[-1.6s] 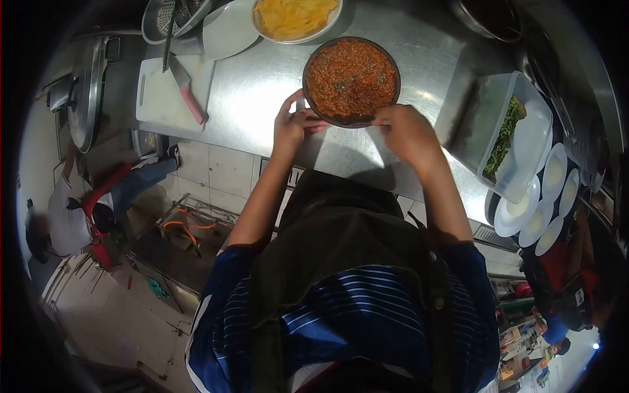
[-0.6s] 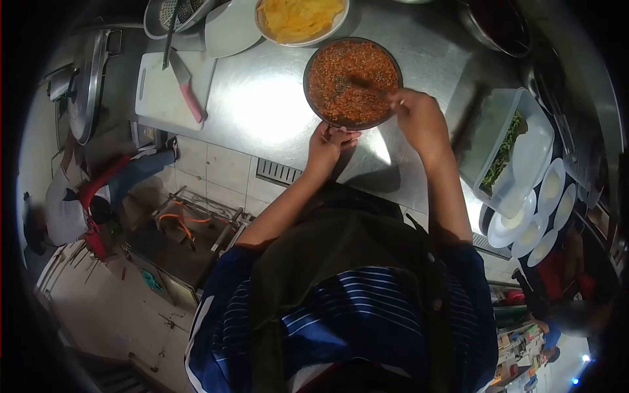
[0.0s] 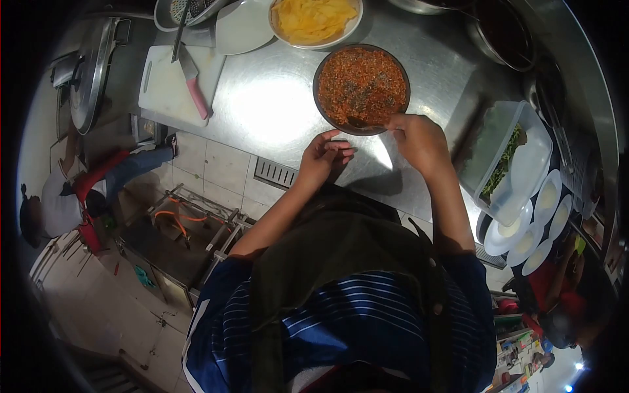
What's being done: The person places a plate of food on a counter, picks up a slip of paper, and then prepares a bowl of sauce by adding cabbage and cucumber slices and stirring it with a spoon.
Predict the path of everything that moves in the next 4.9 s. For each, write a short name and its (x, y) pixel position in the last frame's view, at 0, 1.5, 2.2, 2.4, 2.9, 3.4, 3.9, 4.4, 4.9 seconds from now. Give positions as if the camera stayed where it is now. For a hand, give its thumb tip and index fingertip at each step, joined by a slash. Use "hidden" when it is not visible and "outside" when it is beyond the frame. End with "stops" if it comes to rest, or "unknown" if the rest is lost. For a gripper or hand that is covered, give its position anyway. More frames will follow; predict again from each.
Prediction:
metal spoon: (370, 125) (387, 127) (355, 106) (390, 90) (495, 106) hidden hidden hidden hidden
left hand: (334, 147)/(338, 132) (308, 136)/(316, 123) (304, 136)/(312, 124) (300, 135)/(308, 121) (279, 134)/(284, 119) (247, 154)/(251, 136) (250, 127)/(251, 100) (280, 102)/(282, 73) (307, 189)/(418, 125)
right hand: (398, 130)/(393, 127) (413, 142)/(409, 137) (376, 129)/(370, 118) (404, 131)/(404, 106) (498, 122)/(501, 107) (479, 65)/(474, 57) unknown

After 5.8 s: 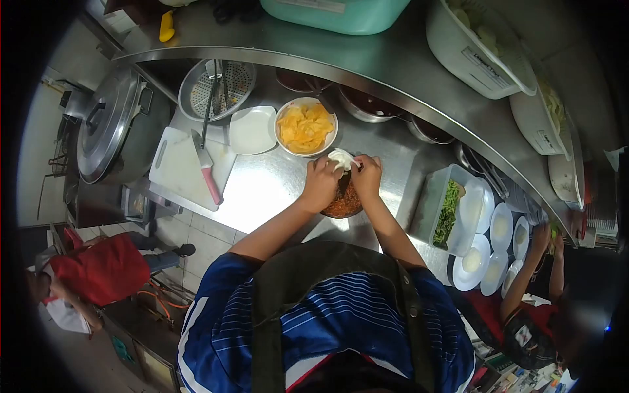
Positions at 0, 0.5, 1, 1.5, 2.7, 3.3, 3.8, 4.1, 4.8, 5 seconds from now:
white basket of cucumber slices: (480, 47) (480, 47) (483, 65) (486, 96) (478, 78) stops
cucumber slice: hidden hidden hidden hidden (491, 114) (335, 233) (348, 213) (339, 189) (343, 159) (342, 159)
cucumber slice: hidden hidden hidden hidden (519, 134) (339, 234) (351, 219) (373, 206) (359, 166) (359, 162)
left hand: (337, 180)/(341, 168) (341, 192)/(344, 175) (387, 224)/(388, 177) (471, 179)/(484, 154) (493, 87)/(491, 76) (328, 225)/(328, 228) (337, 202)/(345, 204) (334, 192)/(336, 180) (335, 167)/(342, 165) (341, 159)/(345, 159)
right hand: (354, 164)/(356, 161) (382, 187)/(389, 169) (504, 136)/(518, 124) (464, 54)/(467, 37) (517, 132)/(520, 90) (343, 242)/(343, 225) (357, 226)/(364, 220) (374, 204)/(380, 194) (362, 168)/(365, 160) (362, 163)/(365, 155)

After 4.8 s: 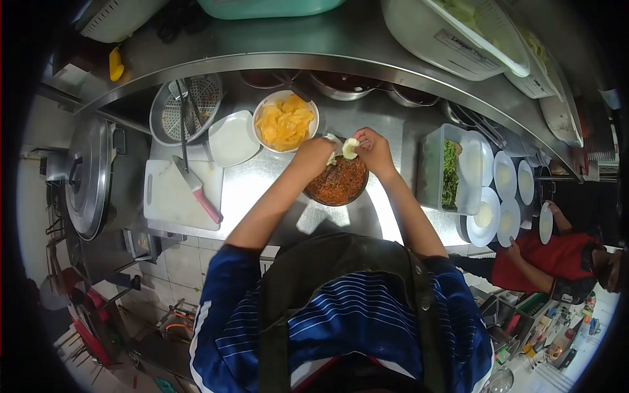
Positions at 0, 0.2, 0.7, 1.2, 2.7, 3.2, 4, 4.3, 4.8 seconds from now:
cucumber slice: (351, 148) (349, 144) (335, 147) stops
left hand: (325, 155)/(332, 151) (330, 145)/(334, 145) (323, 159)/(327, 146) (319, 165)/(323, 152) (501, 254)/(508, 251) (491, 235)/(506, 236) (489, 235)/(494, 240) (489, 237)/(505, 238) (489, 237)/(505, 237)
right hand: (353, 149)/(355, 140) (352, 144)/(353, 135) (337, 146)/(338, 139) (352, 151)/(359, 141) (502, 313)/(507, 314) (483, 282)/(482, 283) (508, 212)/(507, 214) (508, 206)/(507, 205) (508, 214)/(507, 209)

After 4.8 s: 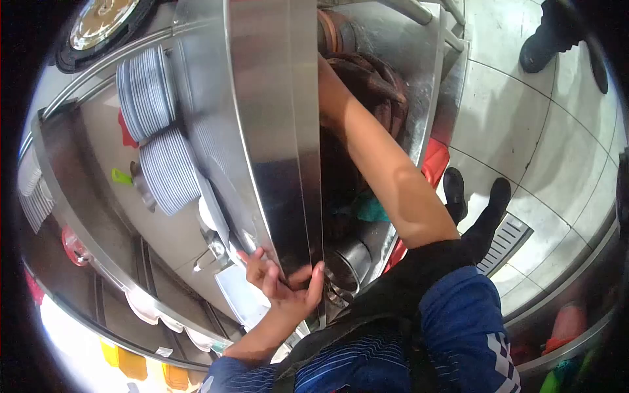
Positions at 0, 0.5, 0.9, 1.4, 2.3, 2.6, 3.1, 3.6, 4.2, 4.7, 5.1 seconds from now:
metal spoon: hidden hidden hidden hidden hidden hidden hidden (239, 310) (249, 320) (245, 311) (242, 304)
brown clay plate with reddish rim: hidden hidden outside outside (281, 360) (266, 341) (253, 328) (254, 326) (256, 328) stops
left hand: (317, 268)/(271, 266) (321, 268)/(268, 267) (325, 354)/(304, 334) (299, 383)/(314, 384) (288, 370)/(287, 358) (275, 350)/(272, 337) (263, 336)/(259, 325) (264, 335)/(262, 324) (265, 336)/(263, 328) stops
right hand: (273, 80)/(284, 47) (417, 227)/(415, 158) outside/(435, 385) outside (238, 315)/(235, 311) (231, 302)/(228, 299) (239, 305)/(240, 301) (230, 310)/(235, 308) (246, 328)/(246, 327) (230, 310)/(225, 310) (227, 301)/(232, 303)

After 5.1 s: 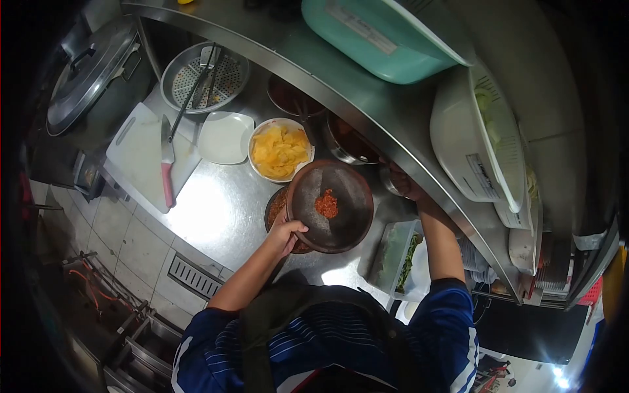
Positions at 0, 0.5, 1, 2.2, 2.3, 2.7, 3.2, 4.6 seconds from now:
metal spoon: (362, 145) (369, 151) (377, 157) hidden hidden hidden hidden (363, 283)
brown clay plate with reddish rim: (329, 206) (335, 201) (331, 202) (323, 218) (321, 222) (328, 252) (343, 294) (352, 276)
left hand: (304, 230)/(307, 200) (308, 223)/(311, 196) (306, 223)/(308, 196) (294, 244)/(292, 209) (291, 250)/(289, 216) (294, 275)/(294, 248) (305, 297)/(311, 283) (324, 289)/(315, 277)
right hand: (403, 159)/(393, 162) (380, 159)/(372, 156) (407, 181)/(394, 177) (401, 155)/(409, 148) (388, 146)/(393, 140) (358, 129)/(359, 126) (393, 166)/(395, 161) (369, 299)/(368, 295)

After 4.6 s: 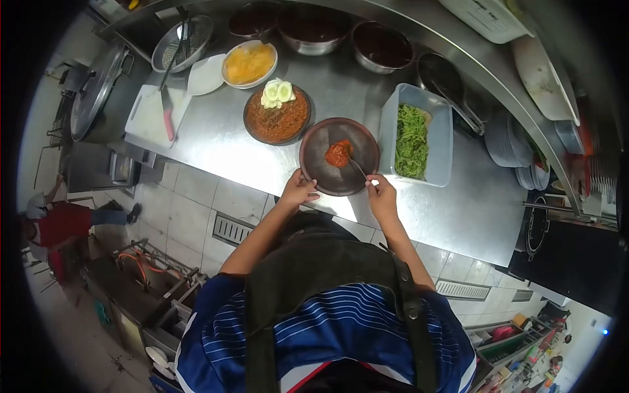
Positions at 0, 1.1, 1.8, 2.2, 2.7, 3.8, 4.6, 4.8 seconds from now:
metal spoon: (356, 165) (337, 175) (342, 148) (326, 165) (342, 182) (335, 165) (321, 171) (348, 189)
left hand: (315, 180)/(308, 173) (313, 181)/(311, 167) (300, 164)/(300, 157) (296, 195)/(300, 194) (326, 194)/(320, 185) (312, 199)/(305, 182) (314, 204)/(306, 183) (316, 198)/(301, 177)
right hand: (368, 185)/(367, 181) (350, 191)/(350, 188) (353, 163)/(353, 159) (344, 176)/(342, 172) (361, 189)/(358, 185) (348, 181)/(348, 174) (338, 185)/(335, 181) (362, 192)/(360, 190)

